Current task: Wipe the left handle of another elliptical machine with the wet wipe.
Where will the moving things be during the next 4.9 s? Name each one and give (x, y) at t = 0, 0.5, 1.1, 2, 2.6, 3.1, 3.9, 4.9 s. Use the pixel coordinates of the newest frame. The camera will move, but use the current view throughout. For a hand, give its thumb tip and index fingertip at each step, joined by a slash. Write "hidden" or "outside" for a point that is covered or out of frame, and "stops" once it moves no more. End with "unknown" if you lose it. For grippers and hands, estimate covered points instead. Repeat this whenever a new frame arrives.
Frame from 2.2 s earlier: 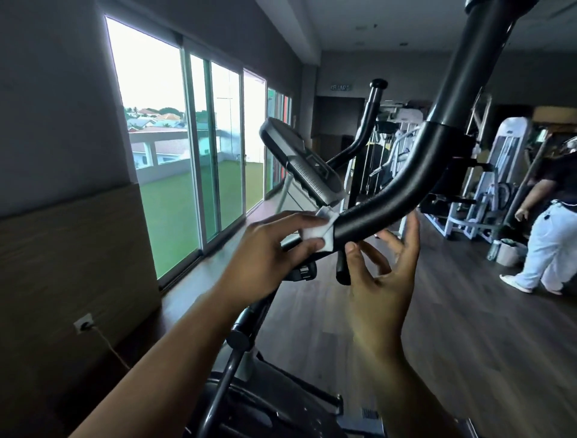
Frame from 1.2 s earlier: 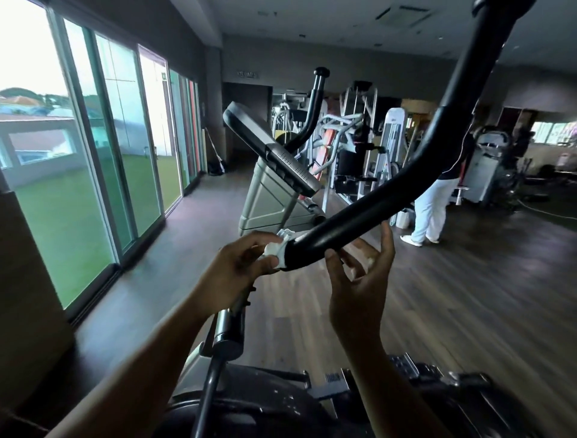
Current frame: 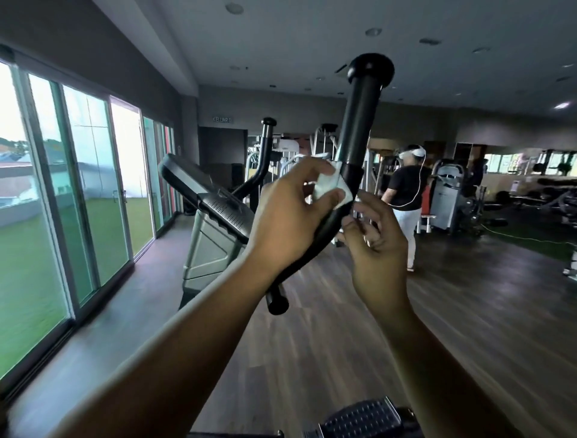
white wet wipe: (332, 184) (336, 199) (258, 285) (195, 341) (259, 330) (325, 291) (345, 211) (350, 209)
left hand: (340, 191)/(333, 173) (341, 208)/(333, 193) (264, 300)/(259, 283) (211, 341)/(199, 340) (275, 324)/(257, 314) (316, 284)/(310, 283) (331, 238)/(335, 192) (327, 238)/(336, 193)
right hand: (346, 218)/(357, 193) (348, 218)/(360, 193) (315, 260)/(348, 226) (310, 261)/(325, 239) (277, 335)/(280, 315) (324, 289)/(329, 276) (352, 209)/(356, 199) (345, 214)/(350, 207)

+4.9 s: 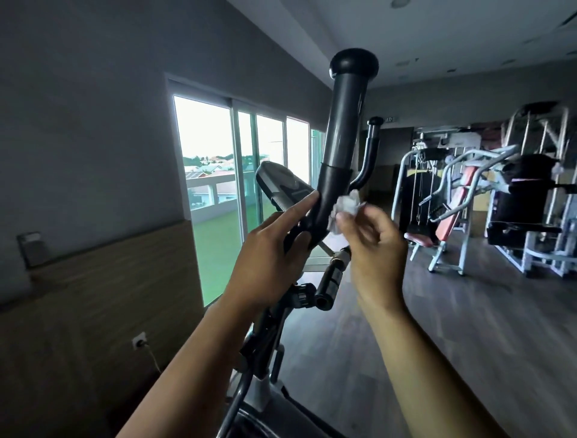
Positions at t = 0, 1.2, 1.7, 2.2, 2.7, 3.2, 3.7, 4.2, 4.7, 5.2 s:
white wet wipe: (345, 210) (297, 262) (272, 279) (267, 279) (266, 275) (267, 274) (279, 261) (307, 241) (349, 181) (280, 273)
left hand: (305, 235)/(314, 192) (314, 238)/(315, 212) (318, 241)/(316, 215) (322, 236)/(321, 217) (322, 237)/(319, 218) (326, 234)/(318, 218) (334, 233)/(320, 218) (322, 236)/(319, 219) (327, 234)/(320, 216) (319, 235)/(314, 217)
right hand: (338, 214)/(345, 207) (287, 270)/(296, 259) (266, 285)/(271, 268) (262, 281)/(262, 274) (263, 285)/(261, 271) (264, 277)/(260, 271) (279, 268)/(272, 251) (311, 248)/(299, 232) (354, 190)/(344, 174) (279, 276)/(281, 260)

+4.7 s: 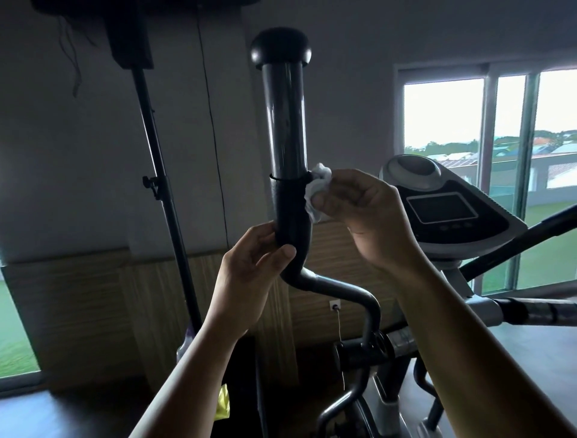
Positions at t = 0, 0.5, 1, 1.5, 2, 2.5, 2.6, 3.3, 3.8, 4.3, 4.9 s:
white wet wipe: (317, 190) (299, 278) (303, 283) (305, 244) (297, 206) (282, 217) (275, 215) (269, 201) (278, 192) (283, 242) (284, 274)
left hand: (293, 249)/(290, 227) (290, 248)/(289, 227) (290, 249)/(287, 226) (281, 246)/(285, 224) (280, 251)/(284, 223) (266, 249)/(258, 230) (265, 251)/(255, 232) (272, 201)/(256, 172) (275, 194)/(263, 169) (283, 255)/(265, 222) (291, 284)/(276, 263)
right hand: (315, 203)/(315, 181) (297, 281)/(305, 266) (301, 289)/(306, 275) (300, 251)/(316, 235) (297, 209)/(312, 199) (303, 220)/(303, 200) (292, 220)/(296, 204) (318, 219)/(310, 202) (303, 219)/(310, 202) (308, 223)/(312, 206) (302, 251)/(308, 232)

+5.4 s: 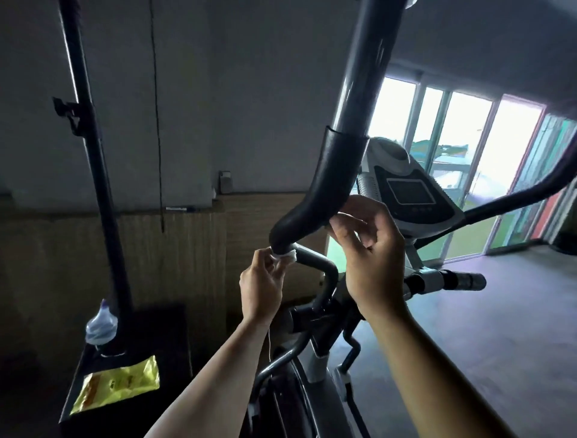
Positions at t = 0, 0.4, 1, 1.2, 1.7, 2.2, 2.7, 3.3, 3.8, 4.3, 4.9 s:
white wet wipe: (284, 256) (270, 249) (320, 160) (310, 187) (329, 134) (307, 178) (305, 190) (288, 210) (283, 216) (277, 240) (268, 225)
left hand: (294, 256)/(280, 254) (273, 260)/(266, 246) (311, 167)/(313, 150) (303, 194)/(311, 168) (315, 129)/(328, 110) (294, 188)/(322, 154) (296, 196)/(321, 179) (279, 213)/(300, 205) (277, 221)/(295, 208) (271, 250)/(279, 236) (265, 234)/(275, 216)
right hand: (334, 217)/(342, 204) (339, 222)/(341, 211) (337, 209)/(351, 188) (339, 201)/(354, 176) (332, 202)/(354, 176) (336, 201)/(338, 171) (320, 199)/(329, 171) (282, 230)/(293, 206) (280, 233)/(297, 216) (275, 234)/(298, 221) (281, 231)/(290, 219)

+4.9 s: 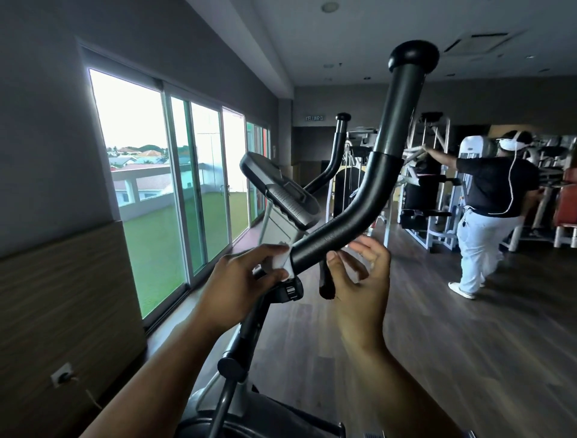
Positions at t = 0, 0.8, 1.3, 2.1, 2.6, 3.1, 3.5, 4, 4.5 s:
white wet wipe: (282, 262) (374, 192) (384, 186) (271, 276) (250, 295) (261, 277) (297, 249) (349, 215) (383, 169)
left hand: (284, 273)/(286, 249) (384, 204)/(369, 180) (396, 193)/(384, 175) (284, 287)/(270, 268) (264, 299)/(254, 287) (268, 282)/(267, 261) (307, 257)/(304, 234) (360, 217)/(351, 203) (395, 178)/(383, 152)
right hand: (329, 255)/(358, 237) (390, 200)/(406, 169) (383, 216)/(406, 185) (327, 260)/(379, 217) (325, 260)/(373, 217) (337, 252)/(371, 219) (348, 244)/(375, 218) (386, 213)/(400, 188) (390, 202)/(398, 185)

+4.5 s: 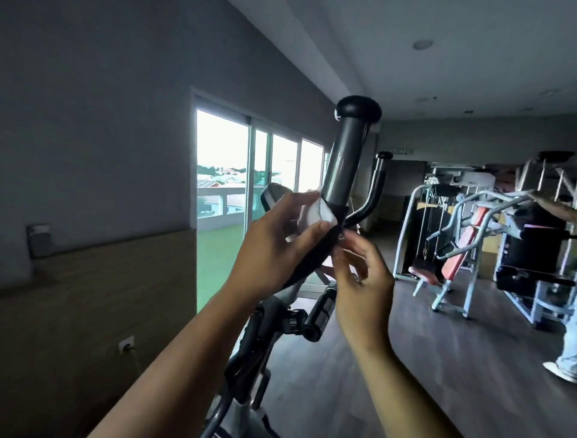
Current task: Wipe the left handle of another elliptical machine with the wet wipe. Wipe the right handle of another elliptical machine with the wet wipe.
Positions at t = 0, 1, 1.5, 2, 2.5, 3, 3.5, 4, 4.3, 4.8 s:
white wet wipe: (316, 215) (243, 294) (225, 312) (216, 347) (250, 399) outside outside outside outside hidden
left hand: (326, 225)/(321, 198) (256, 308)/(244, 291) (240, 317)/(222, 313) (230, 342)/(219, 338) (257, 406)/(253, 384) outside/(346, 433) outside outside outside unknown
right hand: (337, 249)/(339, 232) (313, 275)/(323, 259) (312, 273)/(323, 262) (298, 308)/(299, 305) (281, 400)/(281, 403) outside outside outside unknown

